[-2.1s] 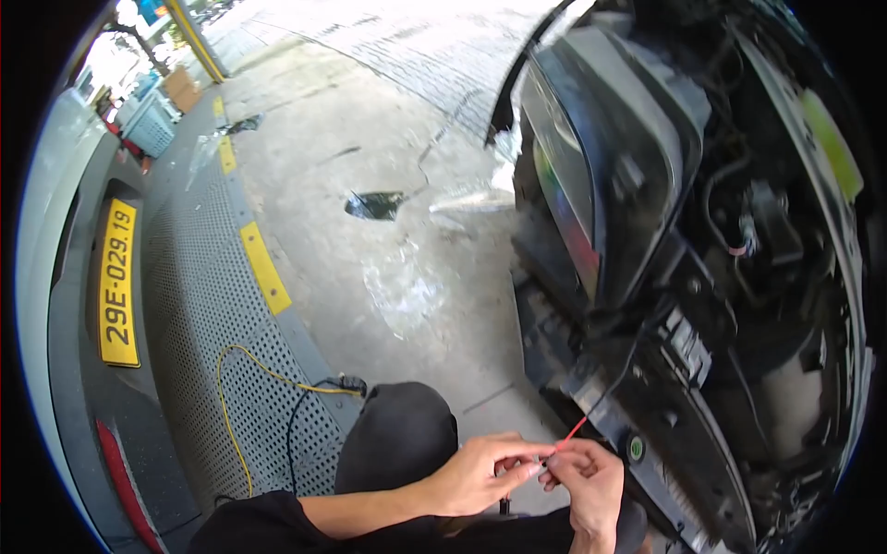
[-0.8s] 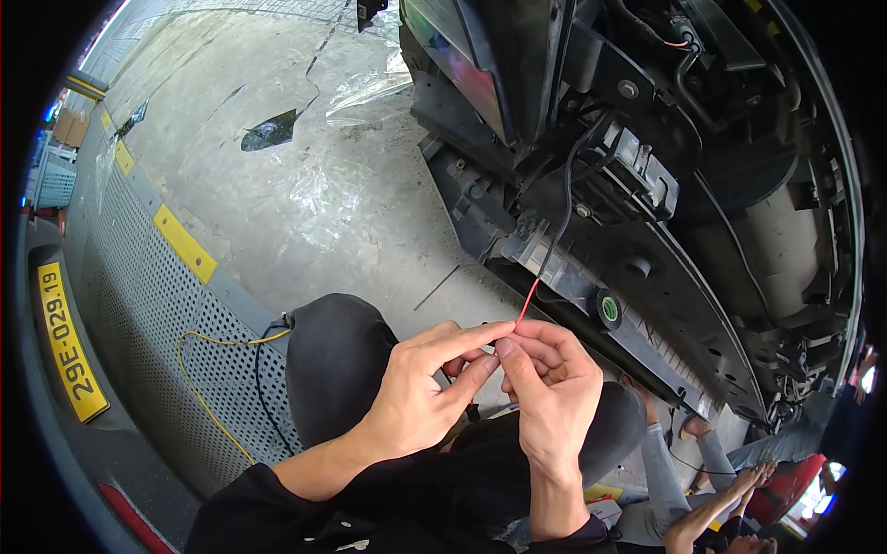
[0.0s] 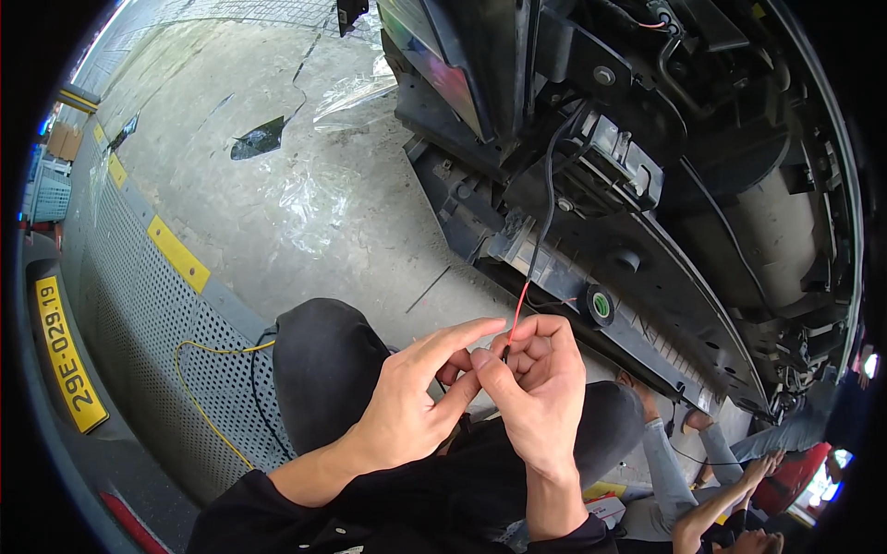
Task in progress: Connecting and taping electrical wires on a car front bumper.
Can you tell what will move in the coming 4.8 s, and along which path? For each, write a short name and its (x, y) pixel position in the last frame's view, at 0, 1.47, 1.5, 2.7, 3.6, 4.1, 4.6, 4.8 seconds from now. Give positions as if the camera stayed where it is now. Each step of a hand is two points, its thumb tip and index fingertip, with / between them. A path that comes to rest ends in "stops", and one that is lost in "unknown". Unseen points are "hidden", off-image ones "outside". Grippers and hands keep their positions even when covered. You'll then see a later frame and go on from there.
red and black wire with connector: (521, 305) (525, 304) (527, 301) (528, 309) (535, 317) (521, 309) (527, 308) (533, 305)
small piece of black tape: (504, 353) hidden hidden (511, 358) (516, 372) (502, 354) (503, 361) (510, 368)
left hand: (477, 376)/(498, 324) (495, 369)/(511, 311) (495, 366)/(511, 307) (492, 388)/(510, 330) (500, 401)/(522, 339) (492, 386)/(503, 323) (497, 383)/(515, 329) (496, 390)/(516, 336)
right hand: (480, 358)/(510, 331) (511, 353)/(532, 344) (514, 350)/(530, 340) (514, 353)/(515, 338) (528, 385)/(519, 341) (535, 344)/(541, 325) (504, 368)/(513, 319) (503, 378)/(509, 314)

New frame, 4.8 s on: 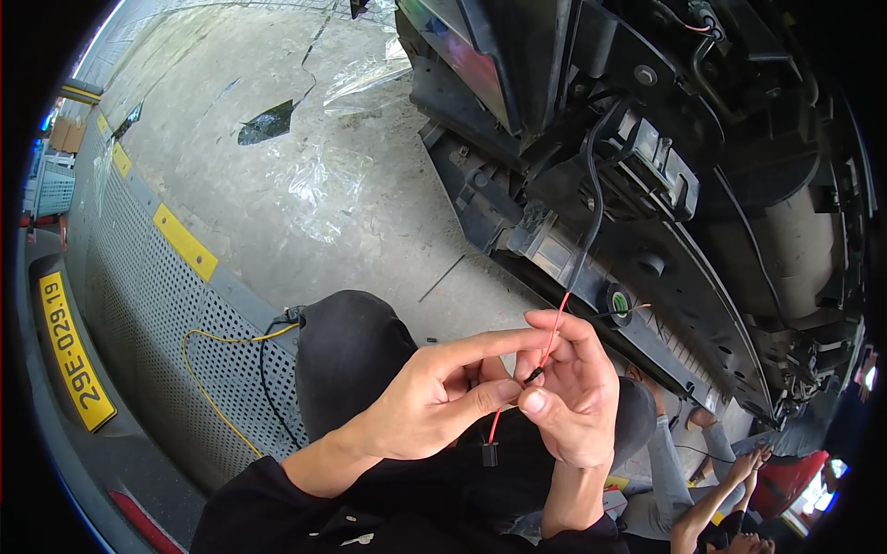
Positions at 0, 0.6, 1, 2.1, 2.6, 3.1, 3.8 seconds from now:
red and black wire with connector: (560, 312) (548, 305) (544, 302) (551, 296) (542, 288) (573, 290) (572, 301)
small piece of black tape: (534, 375) (532, 358) (531, 346) (529, 344) (543, 342) (557, 340) (558, 336)
left hand: (518, 396)/(539, 341) (515, 382)/(530, 322) (519, 378)/(528, 320) (519, 358)/(518, 339) (518, 342)/(521, 343) (491, 317)/(475, 256) (518, 361)/(537, 345)
right hand: (527, 387)/(535, 319) (541, 347)/(537, 308) (540, 353)/(532, 312) (543, 334)/(560, 309) (536, 332)/(546, 302) (574, 330)/(574, 299) (594, 349)/(625, 325)

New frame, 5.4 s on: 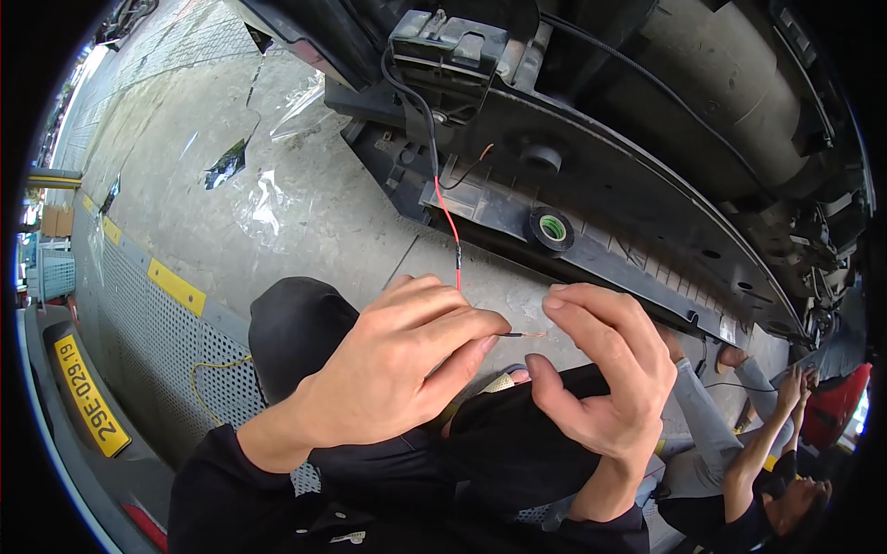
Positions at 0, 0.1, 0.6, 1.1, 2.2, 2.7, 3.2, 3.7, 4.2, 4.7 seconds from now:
red and black wire with connector: (449, 217) (450, 221) (457, 217) (450, 214) (471, 207) (466, 205) (470, 197) (463, 200) (451, 206) (453, 198)
small piece of black tape: (459, 256) (459, 259) (468, 255) (458, 256) (474, 247) (472, 248) (473, 243) (463, 246) (453, 250) (454, 244)
left hand: (480, 349)/(502, 331) (483, 347)/(504, 332) (485, 375)/(519, 353) (476, 352)/(493, 332) (470, 358)/(495, 340) (474, 349)/(493, 324) (458, 331)/(479, 309) (455, 347)/(477, 330) (449, 341)/(466, 319) (446, 332)/(455, 307)
right hand: (548, 347)/(556, 322) (524, 361)/(537, 338) (564, 376)/(565, 384) (537, 354)/(541, 340) (524, 365)/(518, 366) (529, 349)/(538, 337) (506, 385)/(552, 321) (526, 372)/(524, 365) (506, 337)/(514, 318) (493, 357)/(533, 307)

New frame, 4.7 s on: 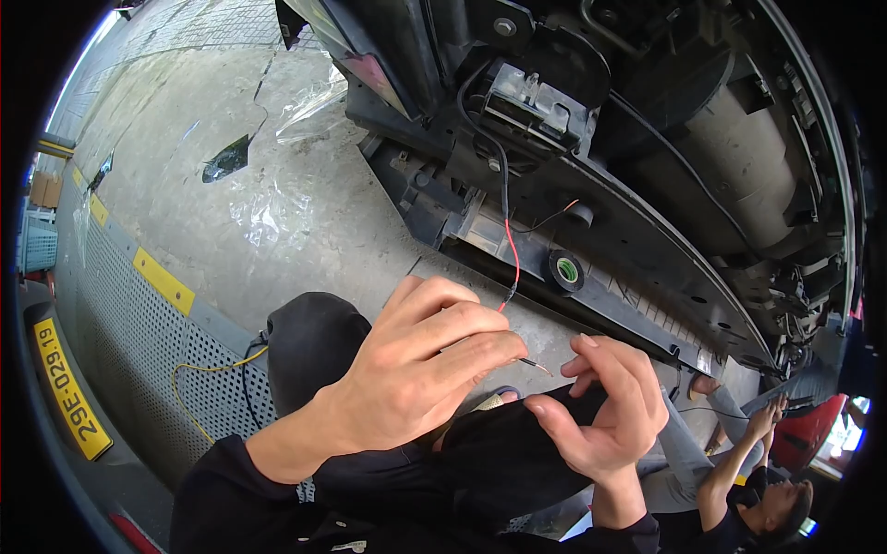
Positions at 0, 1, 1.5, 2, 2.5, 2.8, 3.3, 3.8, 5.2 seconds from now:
red and black wire with connector: (514, 249) (512, 253) (478, 271) (380, 270) (421, 294) (430, 301) (437, 305) (426, 315) (424, 336)
small piece of black tape: (511, 291) (506, 295) (472, 292) (365, 279) (411, 302) (422, 307) (430, 313) (430, 314) hidden
left hand: (496, 366)/(514, 347) (478, 364)/(496, 357) (390, 271)/(391, 257) (297, 245)/(303, 246) (363, 279)/(374, 259) (378, 283)/(389, 266) (392, 285)/(402, 269) (392, 271)/(396, 265) (394, 275)/(401, 278)
right hand: (533, 387)/(575, 348) (550, 384)/(525, 388) (487, 263)/(479, 239) (397, 271)/(392, 253) (407, 274)/(398, 252) (408, 272)/(413, 240) (416, 275)/(416, 249) (420, 272)/(418, 262) (432, 305)/(427, 282)

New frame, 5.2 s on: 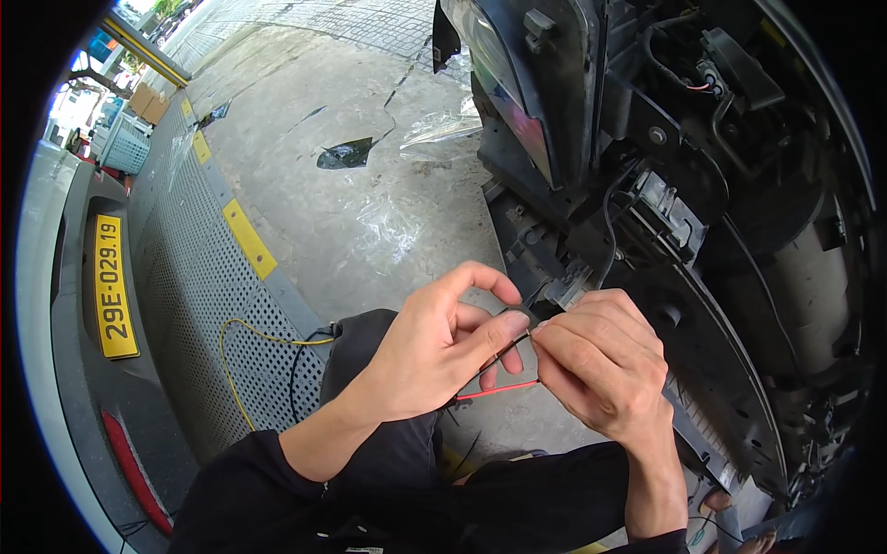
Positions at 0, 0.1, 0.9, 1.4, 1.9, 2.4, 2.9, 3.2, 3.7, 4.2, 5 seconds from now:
red and black wire with connector: (524, 384) (528, 381) (526, 370) (530, 366) (536, 360) (566, 346) (604, 284) (543, 312) (567, 344) (571, 330) (575, 337)
left hand: (516, 325)/(518, 328) (514, 322)/(513, 316) (504, 331)/(523, 308) (513, 336)/(534, 316) (505, 335)/(544, 310) (515, 330)/(540, 308) (514, 339)/(530, 320) (514, 333)/(527, 313) (532, 332)/(530, 320) (518, 336)/(523, 320) (519, 347)/(528, 327)
right hand: (536, 359)/(545, 340) (541, 350)/(552, 333) (545, 349)/(545, 327) (546, 342)/(553, 333) (543, 338)/(558, 323) (550, 328)/(559, 311) (538, 338)/(551, 317) (540, 333)/(552, 311) (555, 334)/(566, 311) (556, 331)/(567, 285) (560, 338)/(573, 289)

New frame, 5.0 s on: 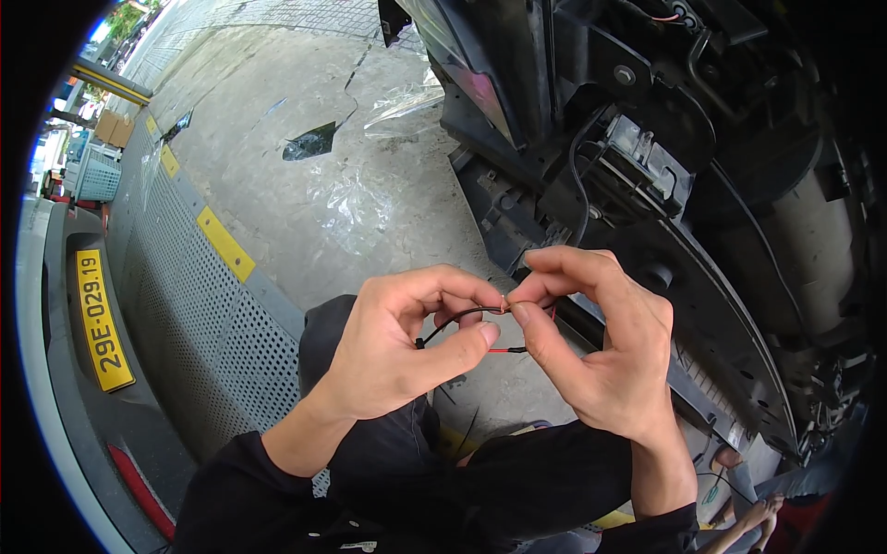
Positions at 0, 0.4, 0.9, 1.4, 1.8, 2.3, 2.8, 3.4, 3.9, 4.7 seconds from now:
red and black wire with connector: (550, 313) (550, 314) (552, 316) (540, 333) (522, 335) (521, 290) (503, 278) (487, 282) (505, 292) (504, 290)
small piece of black tape: (517, 349) (516, 348) (515, 351) (534, 338) hidden hidden hidden hidden hidden hidden
left hand: (488, 328)/(497, 305) (489, 328)/(493, 307) (492, 327)/(496, 305) (486, 309)/(495, 296) (471, 328)/(483, 316) (467, 347)/(476, 327) (450, 357)/(448, 335) (451, 366)/(457, 339) (438, 345)/(451, 334) (445, 349)/(456, 329)
right hand: (532, 315)/(540, 259) (535, 314)/(540, 258) (532, 313)/(539, 262) (536, 311)/(530, 275) (528, 328)/(523, 285) (499, 352)/(517, 308) (480, 345)/(473, 306) (482, 368)/(467, 333) (480, 371)/(465, 358) (476, 368)/(480, 349)

